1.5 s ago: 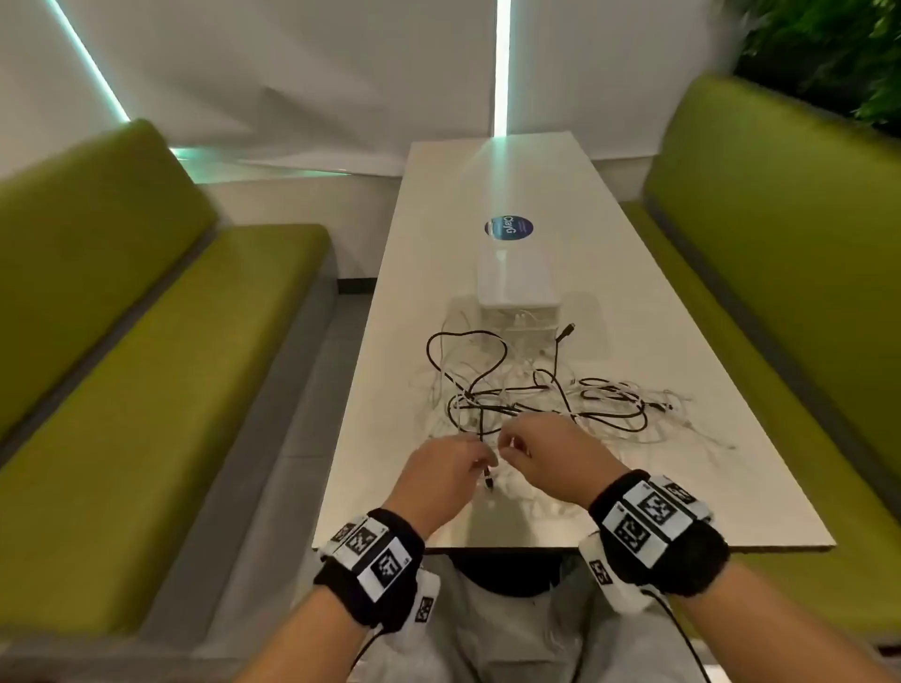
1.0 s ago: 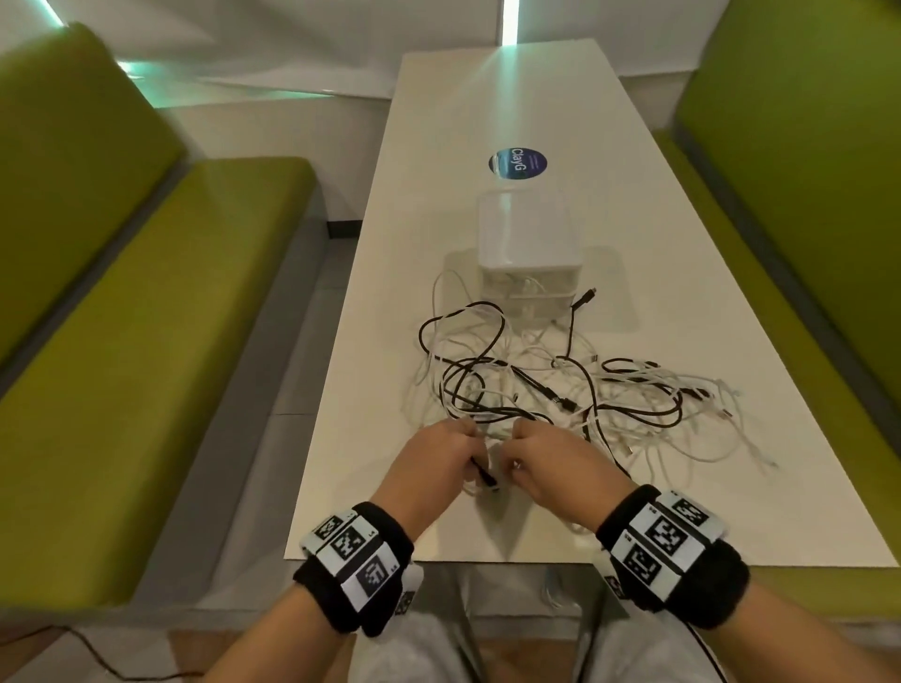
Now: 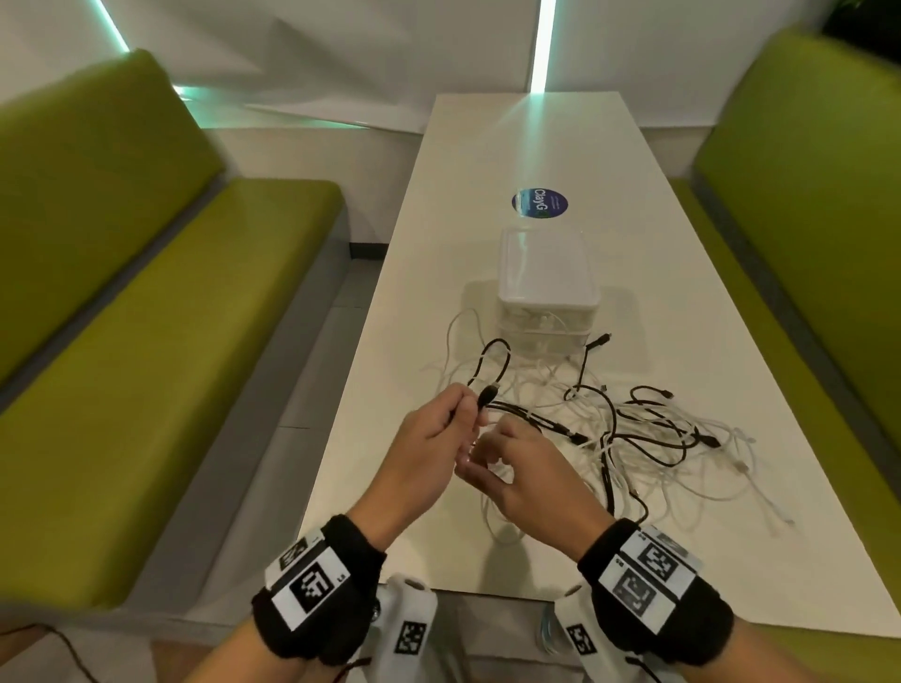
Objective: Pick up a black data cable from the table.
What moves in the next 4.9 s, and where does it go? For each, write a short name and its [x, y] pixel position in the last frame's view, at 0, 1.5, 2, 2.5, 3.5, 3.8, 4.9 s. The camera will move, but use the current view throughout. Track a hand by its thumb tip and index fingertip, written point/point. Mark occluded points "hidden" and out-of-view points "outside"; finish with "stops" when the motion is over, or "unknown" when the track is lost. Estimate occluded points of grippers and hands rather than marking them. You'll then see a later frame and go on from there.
black data cable: [504, 380] [478, 391] [431, 345] [481, 371] [440, 319] [513, 365] [395, 314]
tangle of black and white cables: [605, 430] [605, 430] [605, 430] [597, 436] [562, 460] [579, 461] [532, 426]
left hand: [473, 397]/[484, 432] [485, 397]/[449, 414] [349, 278]/[362, 347] [475, 367]/[495, 366] [380, 170]/[413, 224] [486, 354]/[486, 317] [347, 275]/[374, 294]
right hand: [456, 466]/[470, 469] [468, 404]/[482, 437] [461, 377]/[494, 410] [447, 404]/[474, 444] [486, 352]/[494, 399] [492, 378]/[499, 401] [508, 376]/[510, 375]

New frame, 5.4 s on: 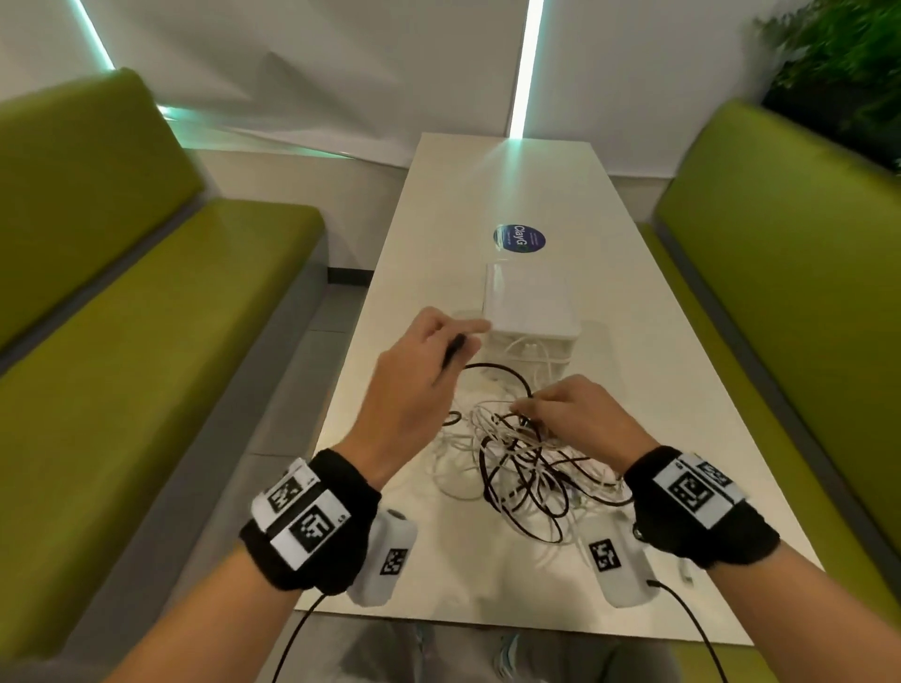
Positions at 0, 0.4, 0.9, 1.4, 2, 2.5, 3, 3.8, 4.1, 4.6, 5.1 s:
black data cable: [486, 366] [516, 395] [487, 334] [448, 376] [476, 353] [458, 314] [449, 343] [401, 391] [394, 402] [432, 323] [409, 390]
tangle of black and white cables: [524, 465] [540, 471] [517, 400] [545, 438] [564, 442] [546, 432] [529, 421] [539, 420] [542, 424] [529, 429] [544, 425]
left hand: [476, 334]/[491, 318] [510, 381]/[502, 382] [455, 271]/[466, 299] [418, 348]/[416, 359] [443, 350]/[450, 320] [504, 383]/[486, 412] [421, 292]/[440, 325] [524, 403]/[503, 420] [513, 416]/[505, 416] [476, 345]/[478, 350] [526, 403]/[525, 407]
right hand: [513, 400]/[538, 436] [523, 416]/[515, 402] [573, 435]/[548, 449] [495, 471]/[519, 500] [507, 419]/[509, 428] [496, 420]/[496, 420] [502, 432]/[513, 438] [517, 420]/[512, 429] [511, 449]/[524, 451] [515, 435]/[523, 443] [509, 437]/[510, 435]

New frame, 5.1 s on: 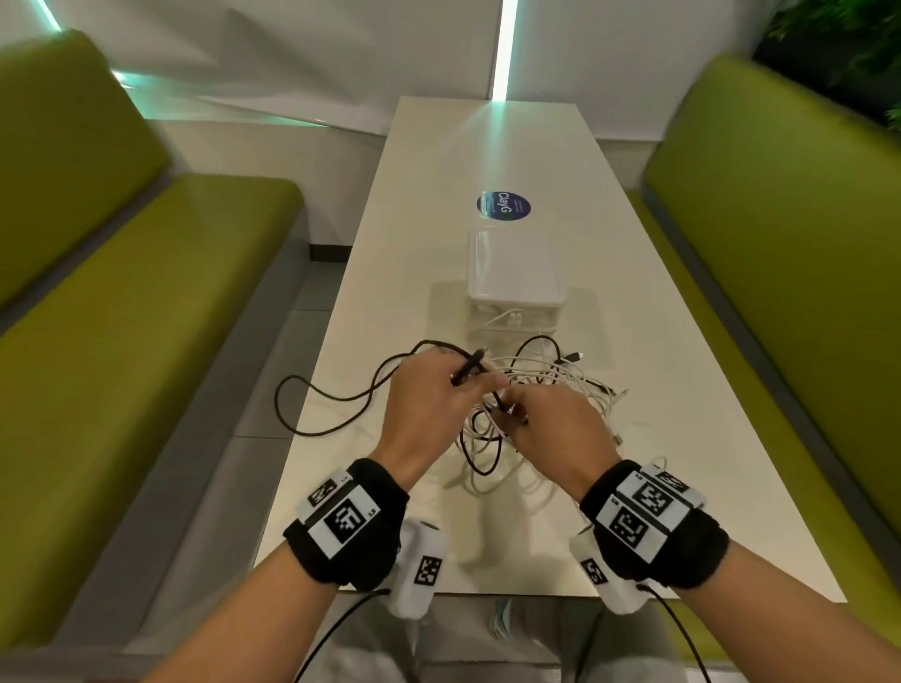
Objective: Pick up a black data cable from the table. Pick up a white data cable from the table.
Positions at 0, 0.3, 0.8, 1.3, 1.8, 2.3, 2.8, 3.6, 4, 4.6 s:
black data cable: [387, 363] [399, 320] [418, 324] [377, 324] [343, 390] [208, 413] [296, 404] [270, 436] [385, 424] [413, 363]
white data cable: hidden hidden hidden hidden hidden [370, 459] [370, 459] [370, 459] [370, 459] [423, 478]
tangle of black and white cables: [528, 394] [525, 397] [532, 397] [523, 408] [531, 406] [536, 407] [536, 407] [536, 407] [536, 407] [555, 408]
left hand: [509, 371]/[508, 376] [480, 330]/[481, 337] [493, 350]/[473, 378] [437, 349]/[439, 364] [321, 324]/[326, 339] [128, 279]/[137, 279] [286, 338]/[283, 395] [402, 414]/[368, 436] [391, 434]/[386, 434] [461, 374]/[444, 384]
right hand: [493, 408]/[494, 405] [497, 417]/[506, 425] [492, 419]/[506, 420] [473, 389]/[490, 412] [451, 427]/[454, 424] [415, 439]/[417, 420] [416, 438]/[412, 414] [438, 451]/[431, 442] [450, 435]/[454, 439] [451, 402]/[425, 394]

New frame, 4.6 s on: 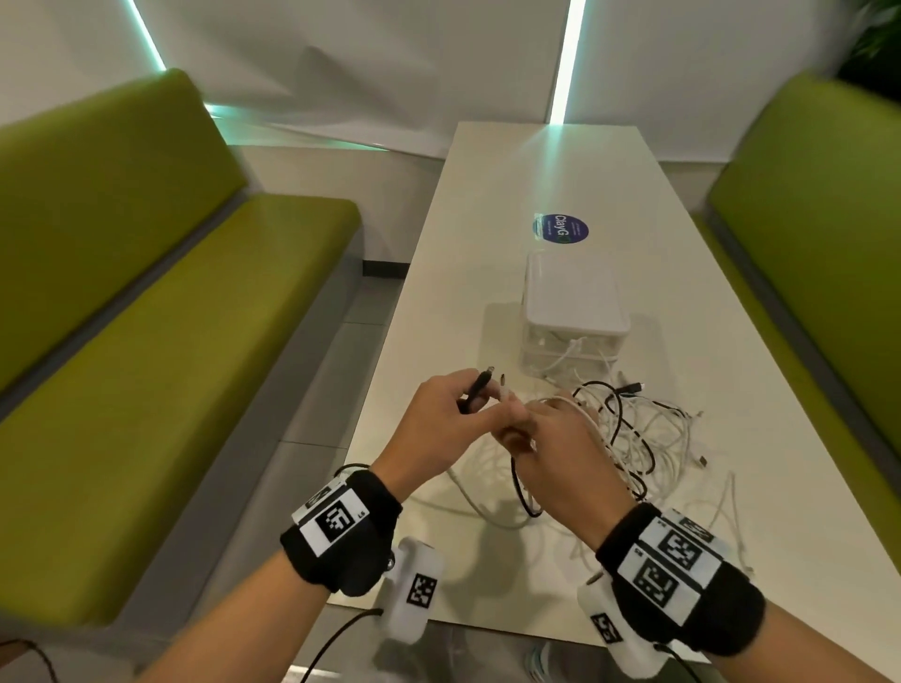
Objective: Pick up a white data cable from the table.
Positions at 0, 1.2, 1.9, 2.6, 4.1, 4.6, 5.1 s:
black data cable: [476, 389] [448, 353] [433, 356] [462, 396] [431, 384] [434, 395] [370, 460]
white data cable: [486, 510] [486, 435] [469, 444] [520, 451] [468, 416] [494, 493] [511, 459]
tangle of black and white cables: [619, 444] [566, 474] [640, 435] stops
left hand: [525, 403]/[506, 412] [465, 336]/[479, 390] [453, 336]/[461, 394] [485, 356]/[503, 399] [451, 353]/[505, 374] [464, 360]/[509, 410] [496, 456]/[499, 467]
right hand: [511, 429]/[484, 420] [538, 413]/[536, 402] [496, 462]/[473, 443] [497, 458]/[496, 475] [469, 426]/[461, 414] [461, 431]/[449, 437] [506, 468]/[507, 467]

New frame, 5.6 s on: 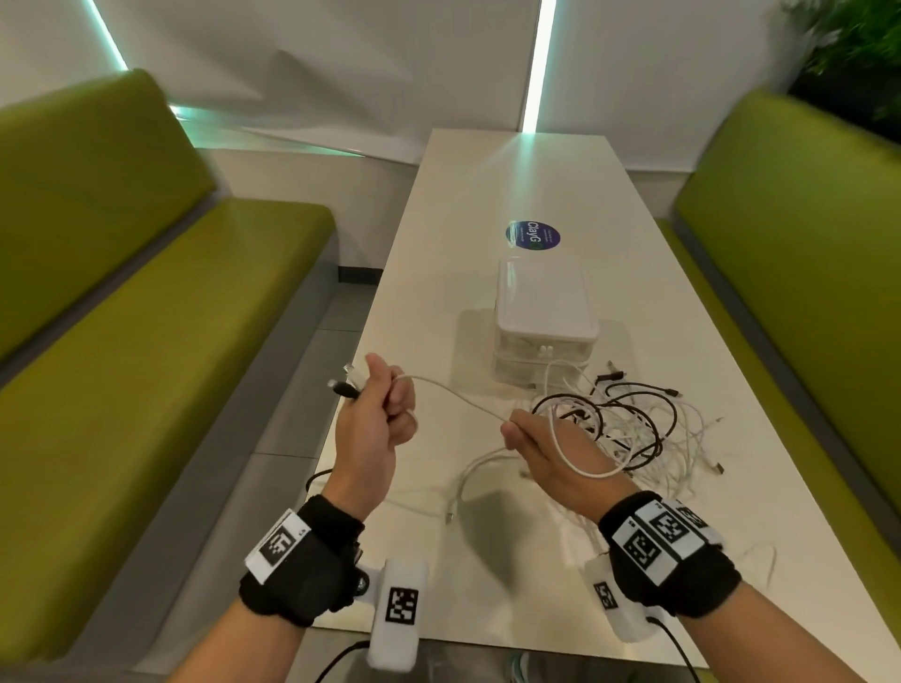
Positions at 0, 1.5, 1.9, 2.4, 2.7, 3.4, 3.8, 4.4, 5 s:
black data cable: [343, 390] [396, 382] [341, 461] [343, 467] [337, 468] [407, 390] [364, 464] [359, 468] [355, 462]
white data cable: [458, 397] [455, 378] [423, 377] [484, 416] [479, 402] [461, 396] [437, 367] [507, 407] [510, 389]
tangle of black and white cables: [619, 437] [619, 437] [619, 437] [611, 439] [605, 440] [585, 470] [579, 474] [573, 479] [565, 467]
left hand: [377, 352]/[392, 405] [405, 362]/[427, 375] [441, 416]/[483, 393] [443, 420]/[470, 425] [454, 382]/[458, 420] [401, 390]/[427, 387] [491, 434]/[537, 385] [467, 423]/[485, 409] [459, 417]/[482, 405]
right hand: [503, 423]/[514, 450] [501, 422]/[521, 450] [492, 430]/[504, 456] [504, 426]/[504, 437] [515, 414]/[507, 409] [521, 434]/[511, 427] [534, 413]/[521, 411] [554, 406]/[564, 423] [552, 389]/[555, 411]

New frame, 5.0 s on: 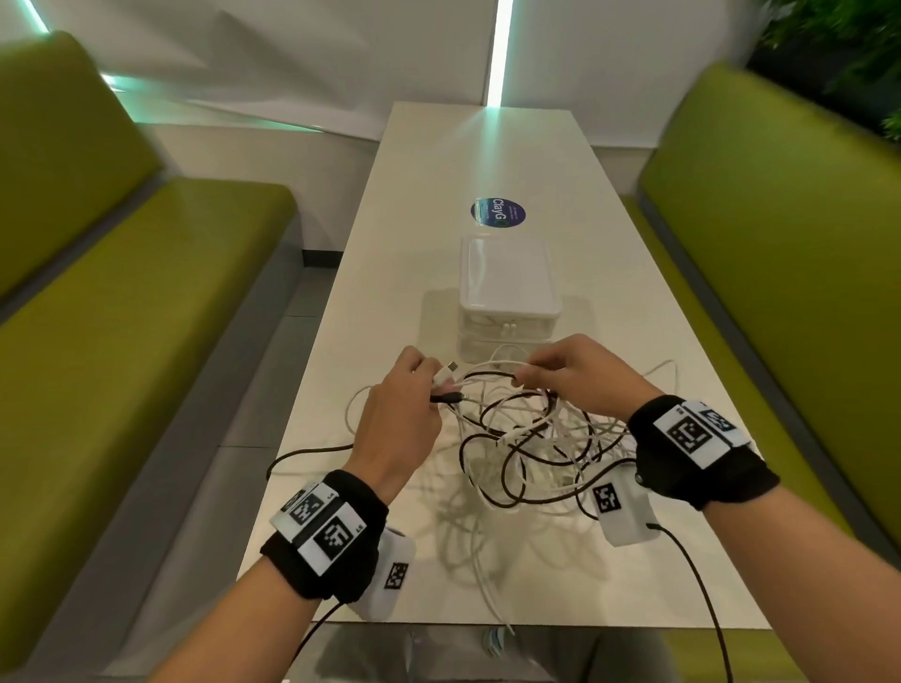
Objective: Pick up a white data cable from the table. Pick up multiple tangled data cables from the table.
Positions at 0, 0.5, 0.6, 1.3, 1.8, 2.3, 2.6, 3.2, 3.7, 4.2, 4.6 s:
black data cable: [313, 451] [304, 454] [301, 455] [310, 453] [303, 449] [307, 445] [426, 369] [406, 357] [308, 439] [358, 326] [303, 449]
white data cable: [472, 369] [463, 377] [452, 383] [467, 389] [453, 361] [444, 348] [440, 349] [453, 352] [453, 361] [415, 331] [352, 390]
tangle of black and white cables: [528, 444] [523, 445] [520, 449] [520, 459] [506, 443] [483, 458] [484, 439] [510, 446] [501, 454] [512, 456] [514, 462]
left hand: [421, 399]/[443, 386] [414, 393]/[434, 383] [410, 389]/[432, 379] [458, 396]/[451, 394] [441, 359]/[435, 366] [445, 350]/[454, 361] [448, 353]/[450, 383] [421, 341]/[434, 350] [453, 361]/[447, 373] [372, 308]/[384, 328] [455, 378]/[480, 354]
right hand: [513, 367]/[517, 389] [499, 378]/[498, 376] [495, 397]/[501, 395] [493, 383]/[494, 387] [488, 371]/[495, 389] [454, 338]/[432, 332] [467, 393]/[450, 347] [489, 358]/[490, 358] [481, 363]/[463, 360] [509, 374]/[502, 380] [491, 381]/[483, 386]

